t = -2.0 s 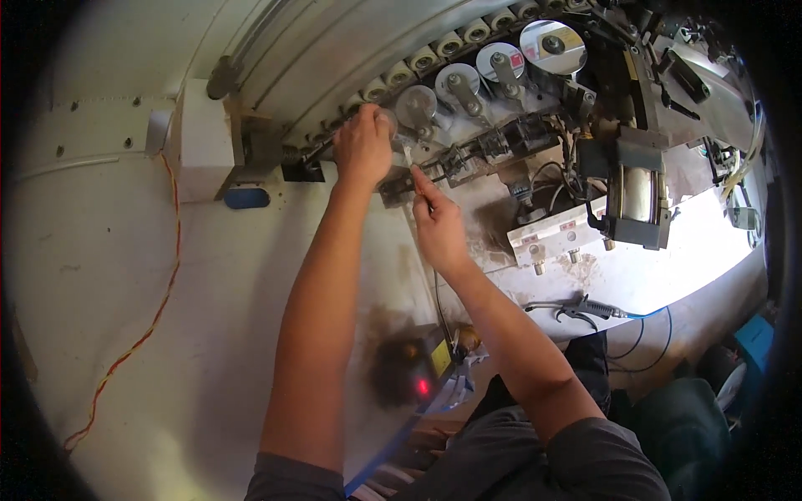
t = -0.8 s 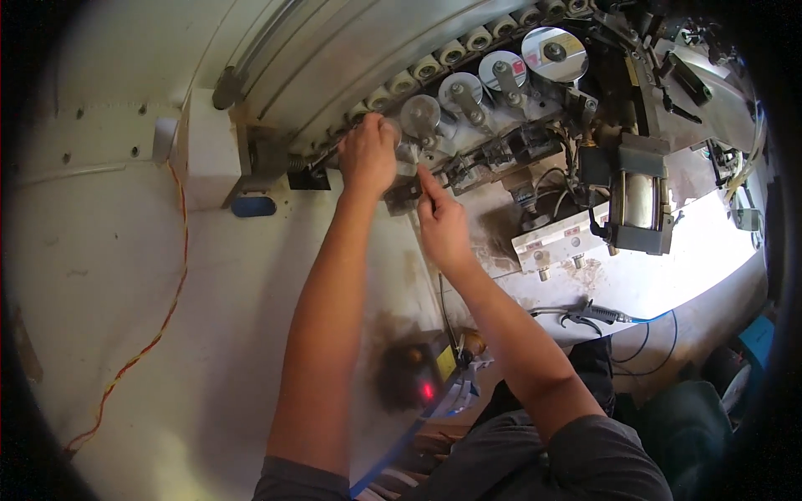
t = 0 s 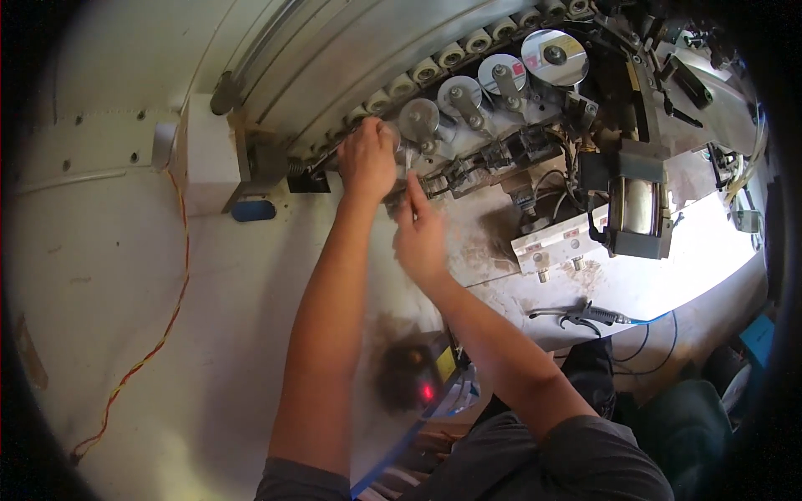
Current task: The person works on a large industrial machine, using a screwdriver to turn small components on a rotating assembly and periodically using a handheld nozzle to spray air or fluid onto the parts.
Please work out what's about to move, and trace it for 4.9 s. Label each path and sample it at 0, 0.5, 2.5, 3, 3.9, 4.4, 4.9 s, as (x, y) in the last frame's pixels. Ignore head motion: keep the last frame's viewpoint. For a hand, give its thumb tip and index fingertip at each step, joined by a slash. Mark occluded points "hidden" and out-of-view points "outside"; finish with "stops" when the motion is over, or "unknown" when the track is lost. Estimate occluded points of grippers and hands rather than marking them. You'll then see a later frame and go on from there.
screwdriver with orange and dark handle: (409, 187) (410, 185) (527, 309) (529, 310) (532, 310) (444, 220) (416, 189)
left hand: (387, 128)/(382, 124) (388, 130)/(383, 125) (411, 149)/(393, 125) (406, 151)/(388, 122) stops
right hand: (405, 201)/(412, 176) (407, 196)/(412, 173) (525, 328)/(519, 299) (532, 331)/(526, 301) (535, 331)/(529, 301) (444, 237)/(438, 212) (417, 202)/(416, 180)

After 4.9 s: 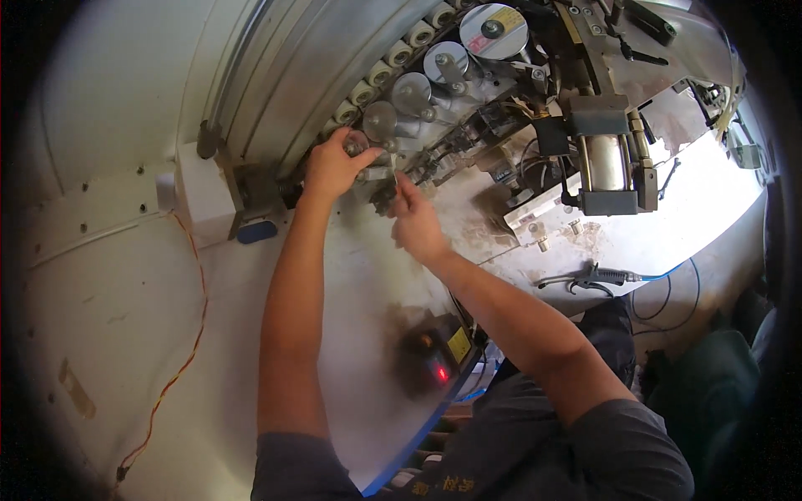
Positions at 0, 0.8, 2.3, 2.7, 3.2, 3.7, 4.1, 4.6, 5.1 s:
screwdriver with orange and dark handle: (396, 185) (388, 186) (377, 193) (372, 198) (375, 190) (380, 187) (381, 190) (382, 184) (390, 184)
right hand: (398, 198)/(395, 177) (381, 197)/(391, 171) (367, 199)/(382, 174) (365, 202)/(377, 173) (363, 198)/(377, 172) (373, 192)/(382, 167) (376, 197)/(385, 173) (376, 195)/(386, 169) (384, 199)/(389, 170)

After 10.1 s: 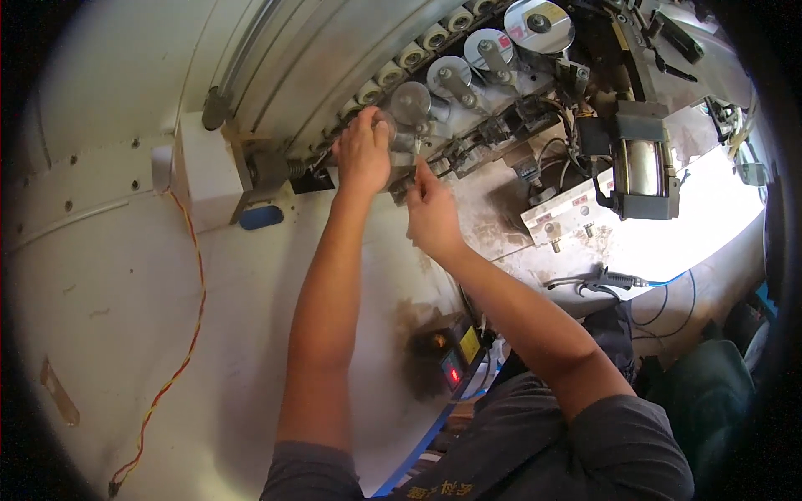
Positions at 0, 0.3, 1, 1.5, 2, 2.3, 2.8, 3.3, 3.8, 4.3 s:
screwdriver with orange and dark handle: (416, 175) (415, 176) (406, 170) (405, 175) (409, 174) (415, 171) (483, 241) (552, 282) (623, 307) (663, 330)
left hand: (382, 124)/(374, 112) (382, 125)/(376, 112) (382, 125)/(372, 113) (380, 124)/(370, 112) (381, 123)/(367, 120) (383, 124)/(367, 122) (366, 166)/(356, 128) (373, 174)/(350, 132) (371, 165)/(335, 147) (546, 267)/(542, 227)
right hand: (414, 183)/(418, 155) (413, 185)/(416, 160) (406, 186)/(412, 157) (405, 191)/(412, 161) (407, 192)/(413, 161) (408, 188)/(414, 157) (484, 258)/(478, 223) (554, 297)/(549, 264) (619, 324)/(623, 296) (661, 359)/(662, 333)

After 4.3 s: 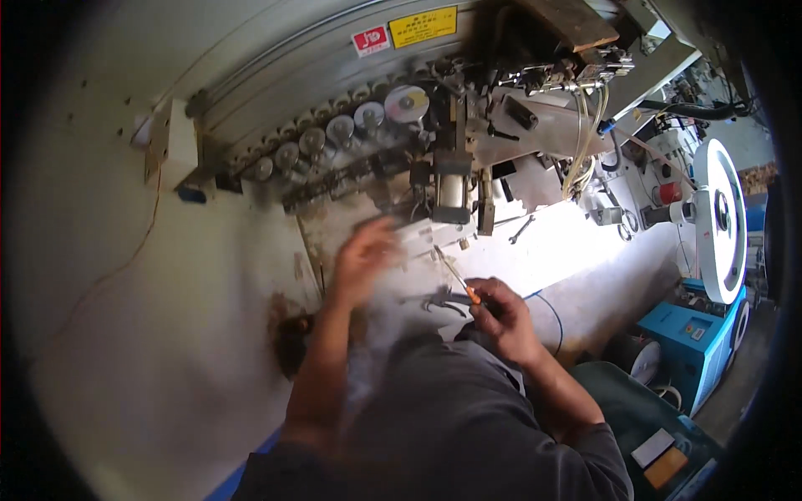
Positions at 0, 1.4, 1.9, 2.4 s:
screwdriver with orange and dark handle: (469, 291) (525, 406) (581, 376) (629, 292)
left hand: (378, 250)/(377, 224) (484, 397)/(489, 403) (561, 363)/(556, 380) (660, 301)/(652, 308)
right hand: (473, 312)/(469, 293) (549, 420)/(538, 411) (595, 388)/(588, 375) (628, 301)/(627, 301)

